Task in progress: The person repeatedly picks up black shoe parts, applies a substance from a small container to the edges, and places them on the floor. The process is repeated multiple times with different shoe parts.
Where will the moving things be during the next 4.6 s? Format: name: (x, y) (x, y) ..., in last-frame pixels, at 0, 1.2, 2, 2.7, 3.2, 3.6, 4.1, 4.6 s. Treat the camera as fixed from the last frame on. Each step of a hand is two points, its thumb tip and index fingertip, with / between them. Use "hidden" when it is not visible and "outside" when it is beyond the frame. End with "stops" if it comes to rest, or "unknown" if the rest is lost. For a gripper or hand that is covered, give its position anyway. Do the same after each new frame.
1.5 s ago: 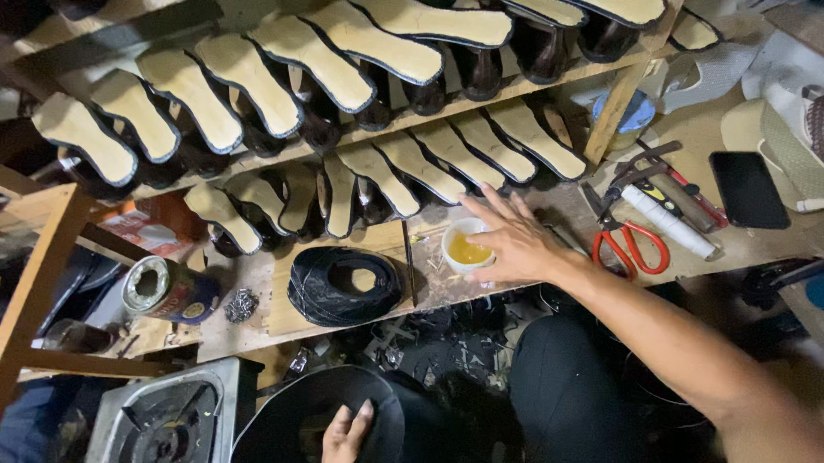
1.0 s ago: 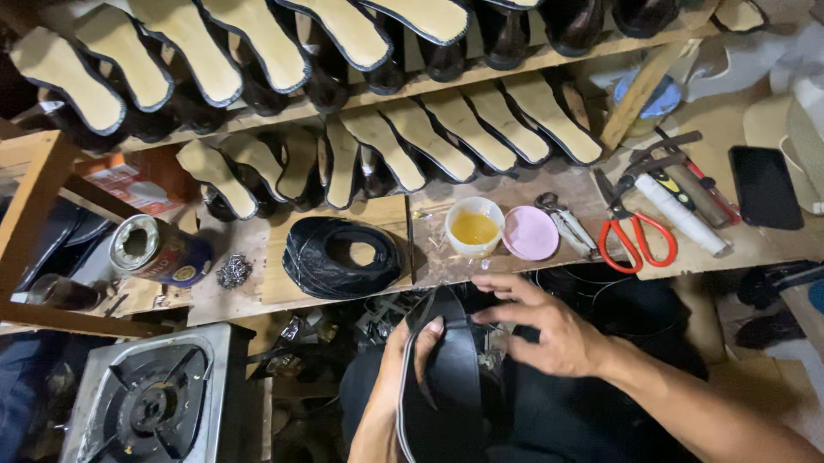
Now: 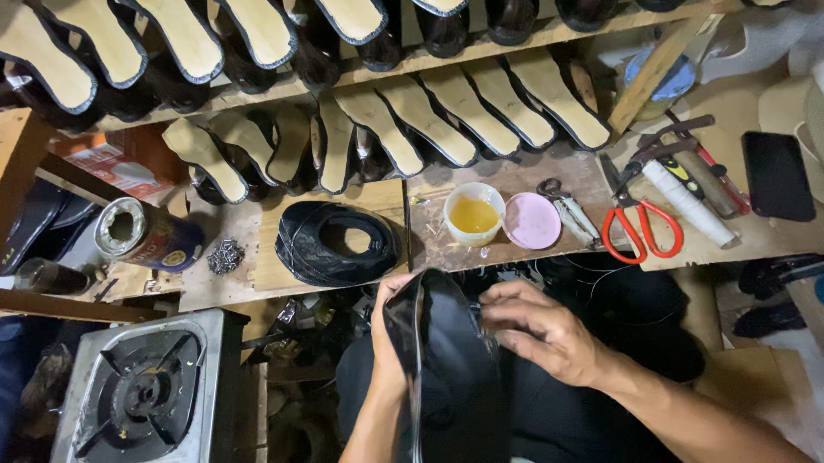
black leather shoe upper: (444, 367) (431, 366) (421, 360) (404, 362) (393, 354) (405, 344) (396, 336) (391, 354)
left hand: (425, 298)/(421, 286) (417, 287)/(428, 293) (443, 323)/(459, 323) (449, 351)/(461, 356) (435, 343)/(446, 350) (448, 334)/(461, 335) (432, 309)/(448, 317) (421, 296)/(444, 310)
right hand: (504, 343)/(485, 320) (501, 342)/(475, 320) (494, 338)/(476, 337) (458, 257)/(460, 227) (489, 290)/(489, 284) (503, 335)/(487, 340) (506, 332)/(488, 324) (512, 331)/(495, 313)

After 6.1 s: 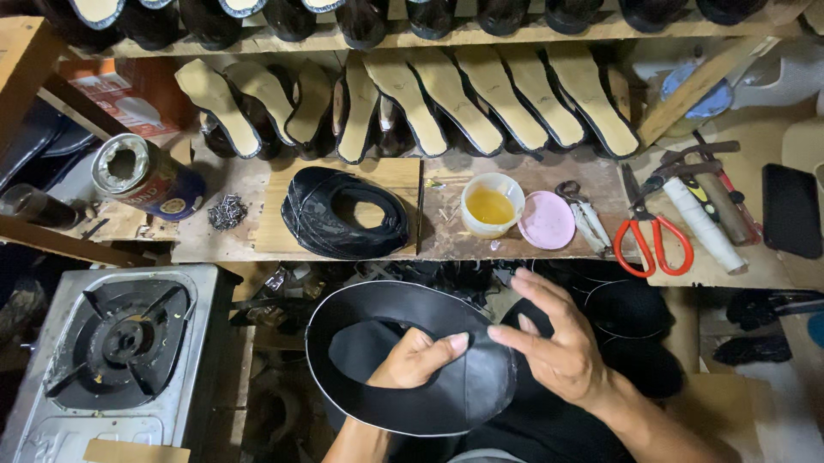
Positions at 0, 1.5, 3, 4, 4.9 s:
black leather shoe upper: (411, 358) (427, 361) (427, 315) (419, 305) (399, 323)
left hand: (461, 339)/(475, 351) (449, 327)/(461, 362) (458, 311)/(451, 318) (442, 288)/(453, 288) (425, 287)/(436, 300)
right hand: (518, 324)/(496, 322) (493, 308)/(477, 302) (493, 348)/(486, 330) (488, 357)/(474, 341) (482, 410)/(512, 331)

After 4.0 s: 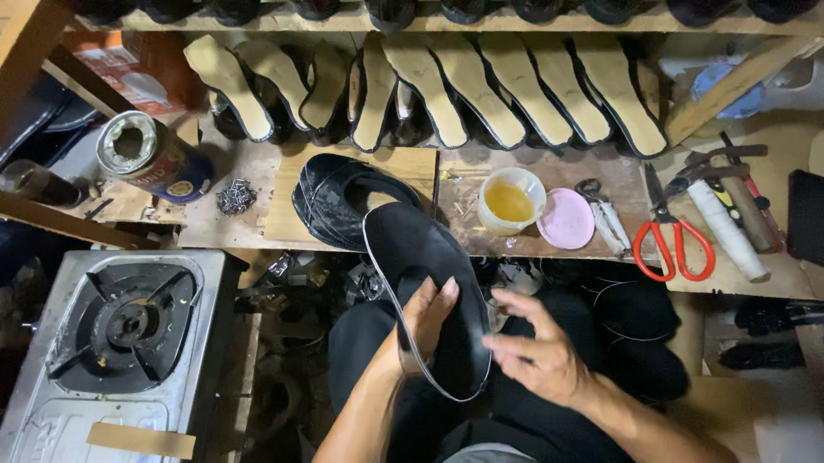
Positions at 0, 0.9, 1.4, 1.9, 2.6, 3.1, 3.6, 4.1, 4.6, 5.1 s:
black leather shoe upper: (429, 300) (410, 317) (483, 314) outside outside outside outside outside outside outside
left hand: (453, 285)/(463, 284) (435, 282)/(446, 296) (487, 333)/(488, 319) (399, 219)/(387, 180) (383, 218)/(374, 183) (380, 223)/(372, 189) (376, 223)/(366, 194) (370, 217)/(360, 191) (368, 222)/(357, 197) (381, 225)/(368, 192)
right hand: (498, 356)/(485, 340) (488, 408)/(522, 330) (530, 401)/(573, 351) outside outside outside outside outside outside (689, 459)/outside

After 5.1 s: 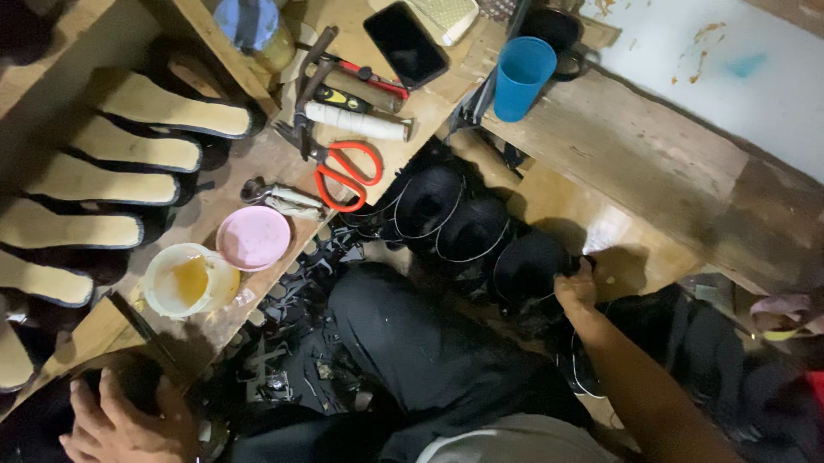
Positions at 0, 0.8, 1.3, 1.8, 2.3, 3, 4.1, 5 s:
black leather shoe upper: (530, 273) (444, 248) stops
black leather shoe upper: (97, 392) (97, 392) (109, 403) (110, 400) (75, 453) (323, 429) (316, 422) (302, 437)
left hand: (166, 384)/(111, 385) (212, 398)/(174, 387) (211, 383)/(204, 380) (219, 373)/(204, 385) (209, 437)/(198, 455) (316, 381)/(318, 374) (285, 378)/(299, 369) (253, 389)/(257, 369)
right hand: (546, 246)/(585, 225) (498, 247)/(511, 215) (440, 234)/(436, 211) (391, 261)/(382, 243) (388, 288)/(376, 272) (297, 351)/(271, 321) (325, 353)/(284, 368) (333, 359)/(306, 387)

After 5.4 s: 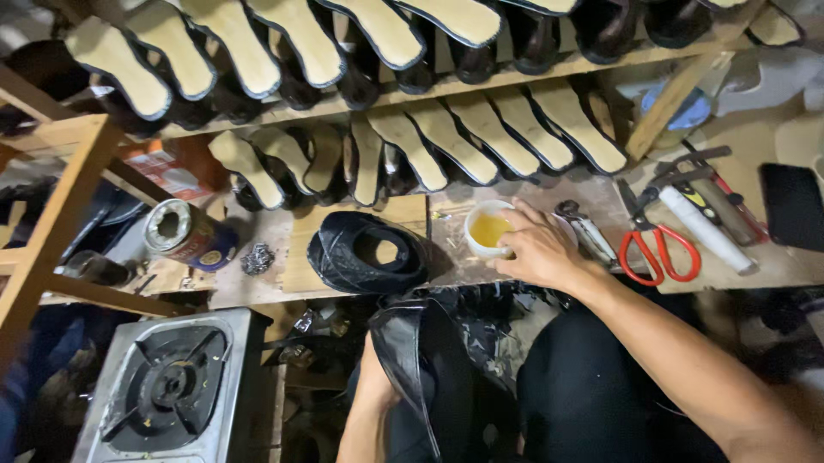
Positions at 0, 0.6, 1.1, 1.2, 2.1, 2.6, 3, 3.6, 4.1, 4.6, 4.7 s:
black leather shoe upper: (422, 379) (439, 380) (437, 373) (439, 372) (409, 347) (412, 373) (401, 357) (417, 350) (411, 367) (445, 346) (436, 331)
left hand: (409, 327)/(411, 310) (431, 308)/(440, 300) (459, 353)/(464, 360) (455, 354)/(469, 353) (425, 316)/(438, 312) (459, 360)/(461, 382) (445, 341)/(444, 368) (464, 339)/(471, 356) (448, 316)/(466, 339) (473, 325)/(461, 344) (463, 311)/(450, 332)
right hand: (495, 261)/(502, 245) (500, 350)/(475, 347) (497, 341)/(478, 323) (498, 341)/(476, 326) (504, 359)/(488, 339) (473, 265)/(477, 228) (504, 297)/(504, 288) (522, 339)/(499, 332) (514, 374)/(494, 364) (493, 279)/(490, 241) (491, 258)/(490, 234)

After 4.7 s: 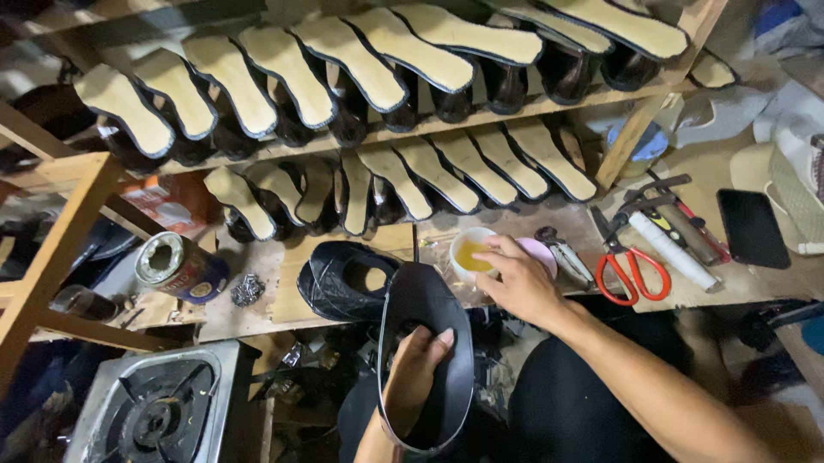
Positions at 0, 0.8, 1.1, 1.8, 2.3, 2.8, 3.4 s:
black leather shoe upper: (426, 358) (427, 348) (450, 342) (443, 324) (459, 334) (417, 335) (446, 340)
left hand: (452, 336)/(440, 357) (458, 326)/(457, 346) (466, 326)/(470, 331) (463, 319)/(476, 314) (471, 331)/(484, 332) (440, 319)/(452, 317) (485, 328)/(489, 318)
right hand: (478, 283)/(475, 260) (493, 332)/(474, 321) (497, 339)/(487, 309) (502, 367)/(492, 359) (503, 382)/(504, 378) (527, 350)/(523, 318) (516, 419)/(555, 348)

